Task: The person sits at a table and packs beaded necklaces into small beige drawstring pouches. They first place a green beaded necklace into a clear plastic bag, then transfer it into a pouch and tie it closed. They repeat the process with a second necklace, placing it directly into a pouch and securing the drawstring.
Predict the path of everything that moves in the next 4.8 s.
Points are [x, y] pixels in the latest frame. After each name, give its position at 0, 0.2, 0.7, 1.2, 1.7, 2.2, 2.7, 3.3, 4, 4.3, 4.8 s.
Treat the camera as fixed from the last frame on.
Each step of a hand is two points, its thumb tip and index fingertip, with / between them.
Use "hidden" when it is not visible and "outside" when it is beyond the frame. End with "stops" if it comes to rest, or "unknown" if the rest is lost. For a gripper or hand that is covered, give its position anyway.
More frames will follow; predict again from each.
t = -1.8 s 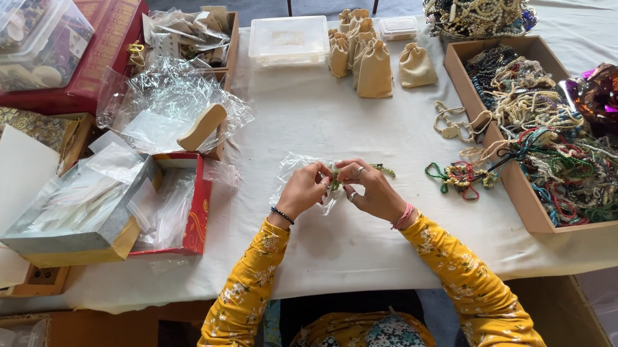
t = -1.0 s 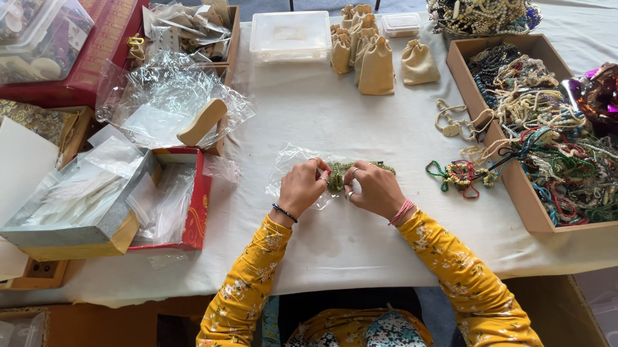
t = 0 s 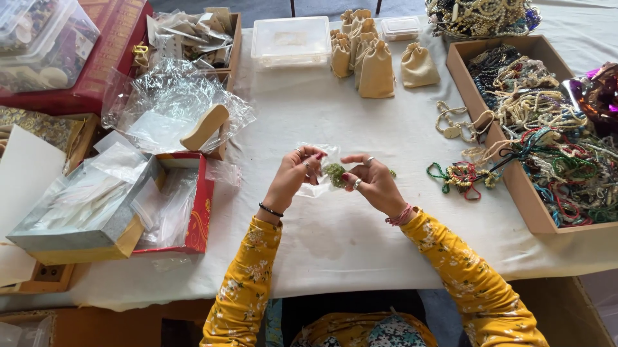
clear plastic bag: [319, 172] [330, 161] [345, 173] [337, 143] [342, 145] [331, 151] [337, 168] [335, 161] [333, 164] [327, 170] [326, 173]
green beaded necklace: [334, 174] [342, 176] [347, 195] [357, 164] [352, 167] [335, 182] [334, 185] [331, 183] [330, 182] [329, 183] [329, 188]
green beaded necklace: [391, 173] [391, 173] [391, 173] [391, 173] [391, 173] [391, 173] [391, 173] [339, 170] [377, 150] [380, 132] [350, 152]
left hand: [317, 155]/[322, 155] [335, 170]/[339, 172] [338, 177]/[332, 167] [337, 171]/[339, 151] [331, 169]/[341, 158] [326, 161]/[332, 157] [315, 147]/[327, 148] [314, 146]/[327, 147] [326, 163]/[321, 161] [324, 161]/[320, 158] [328, 168]/[321, 131]
right hand: [346, 177]/[341, 163] [363, 163]/[355, 153] [402, 134]/[358, 137] [372, 158]/[374, 138] [373, 154]/[368, 149] [361, 164]/[355, 160] [355, 166]/[352, 166] [355, 176]/[350, 166] [384, 136]/[380, 135] [393, 122]/[384, 108] [349, 157]/[331, 148]

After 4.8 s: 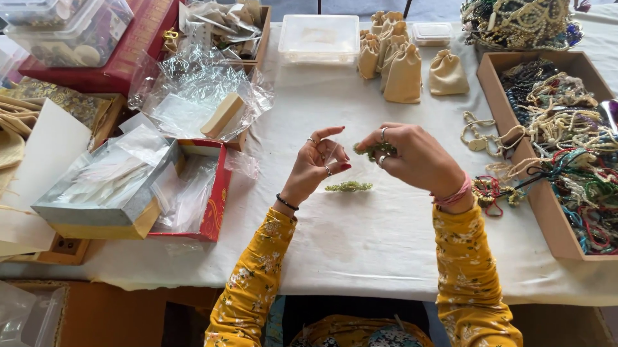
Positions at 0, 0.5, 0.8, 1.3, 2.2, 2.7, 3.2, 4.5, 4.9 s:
green beaded necklace: [378, 150] [379, 156] [378, 158] [386, 143] [365, 163] [373, 159] [379, 141] [381, 131] [374, 124]
left hand: [349, 167]/[344, 129] [346, 166]/[339, 127] [348, 167]/[346, 130] [346, 162]/[337, 127] [338, 155]/[346, 135] [336, 150]/[346, 135] [339, 158]/[343, 150] [334, 154]/[345, 144] [345, 163]/[349, 157]
right hand: [372, 157]/[355, 146] [381, 163]/[372, 157] [382, 162]/[376, 157] [387, 140]/[378, 132] [365, 149]/[368, 143] [386, 153]/[366, 144] [393, 131]/[382, 124] [393, 117]/[390, 114] [390, 115]/[391, 114]

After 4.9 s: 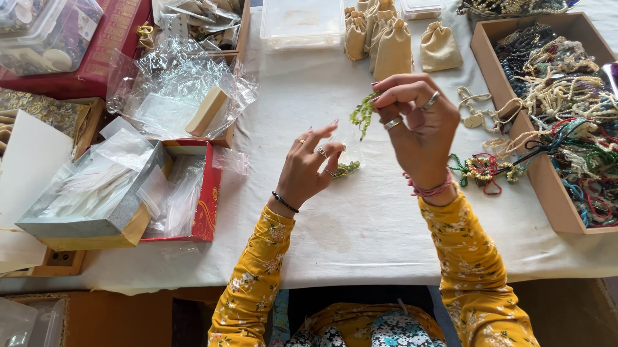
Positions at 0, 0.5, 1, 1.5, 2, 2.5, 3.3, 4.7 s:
green beaded necklace: [345, 169] [347, 169] [345, 169] [345, 169] [346, 171] [348, 170] [335, 179] [320, 196]
green beaded necklace: [363, 113] [352, 121] [351, 127] [344, 129] [346, 148] [353, 157] [358, 154] [358, 153]
left hand: [337, 154]/[341, 148] [341, 155]/[347, 147] [333, 148]/[336, 134] [331, 152]/[337, 150] [333, 155]/[335, 152] [334, 156]/[338, 153] [331, 142]/[311, 111] [332, 158]/[323, 131]
right hand: [379, 102]/[381, 101] [367, 111]/[367, 107] [360, 113]/[355, 111] [358, 114]/[354, 110] [349, 137]/[354, 127] [348, 142]/[352, 139] [356, 148]/[356, 139] [365, 150]/[365, 146]

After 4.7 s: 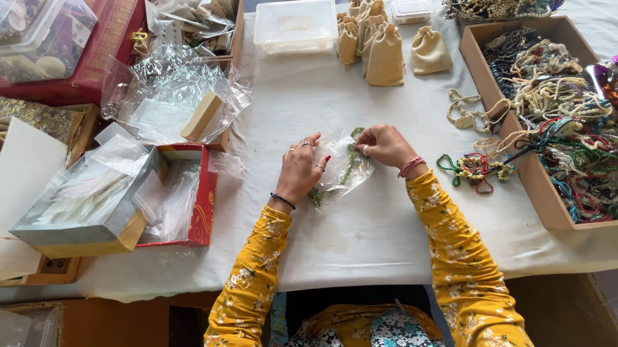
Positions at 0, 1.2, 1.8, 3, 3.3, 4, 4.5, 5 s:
clear plastic bag: [340, 172] [341, 172] [328, 180] [334, 134] [350, 130] [356, 131] [341, 144] [340, 146]
green beaded necklace: [315, 198] [313, 199] [311, 196] [332, 150] [338, 150] [340, 152] [337, 158] [335, 167]
green beaded necklace: [352, 154] [348, 173] [341, 183] [344, 147] [354, 144] [344, 153] [344, 157] [341, 166]
left hand: [326, 159]/[317, 133] [327, 161]/[318, 133] [327, 152]/[316, 137] [296, 128]/[328, 116] [334, 155]/[343, 136] [327, 142]/[331, 130] [321, 138]/[328, 132] [309, 133]/[324, 139]
right hand: [359, 151]/[359, 147] [365, 142]/[364, 140] [343, 170]/[344, 168] [351, 155]/[350, 144] [367, 141]/[367, 134] [357, 153]/[345, 147] [370, 137]/[359, 134] [381, 134]/[370, 135]

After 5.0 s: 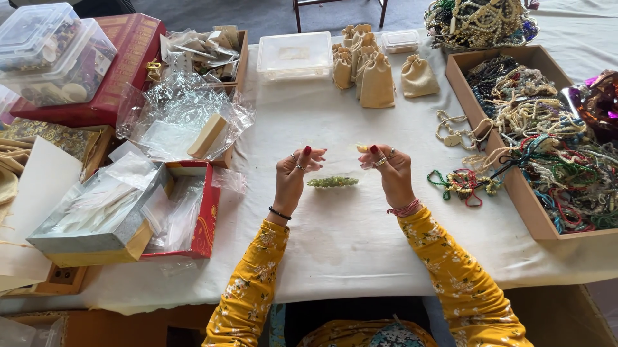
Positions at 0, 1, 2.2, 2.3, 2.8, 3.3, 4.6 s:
clear plastic bag: [336, 162] [342, 160] [340, 164] [339, 165] [349, 162] [338, 163] [339, 169]
green beaded necklace: [331, 182] [339, 182] [337, 177] [336, 177] [349, 175] [336, 175] [337, 172]
green beaded necklace: [337, 181] [344, 182] [342, 176] [340, 176] [354, 174] [340, 174] [342, 171]
left hand: [307, 151]/[321, 156] [321, 157]/[305, 135] [319, 155]/[314, 147] [315, 152]/[309, 144] [326, 166]/[312, 154] [313, 156]/[311, 154] [318, 166]/[316, 163]
right hand: [374, 151]/[363, 152] [375, 150]/[367, 145] [371, 151]/[375, 137] [363, 163]/[369, 138] [377, 149]/[389, 142] [366, 164]/[360, 156] [366, 166]/[363, 159]

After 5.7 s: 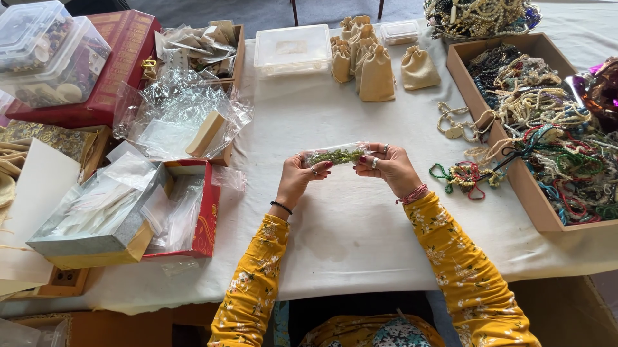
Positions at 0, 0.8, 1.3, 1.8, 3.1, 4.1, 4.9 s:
clear plastic bag: [335, 154] [344, 154] [355, 180] [345, 178] [345, 172] stops
green beaded necklace: [333, 157] [342, 157] [354, 181] [345, 179] [346, 175] stops
green beaded necklace: [339, 156] [348, 156] [356, 183] [347, 181] [347, 176] stops
beige drawstring pouch: hidden hidden hidden outside outside [148, 78] [246, 89]
left hand: [327, 163]/[324, 155] [322, 156]/[333, 150] [329, 167]/[342, 163] [324, 157]/[332, 158] [32, 143]/outside [178, 113]/[170, 105] [223, 95]/[234, 92]
right hand: [364, 157]/[359, 148] [373, 142]/[362, 146] [363, 154]/[351, 154] [349, 179]/[336, 158] [352, 170]/[338, 167] stops

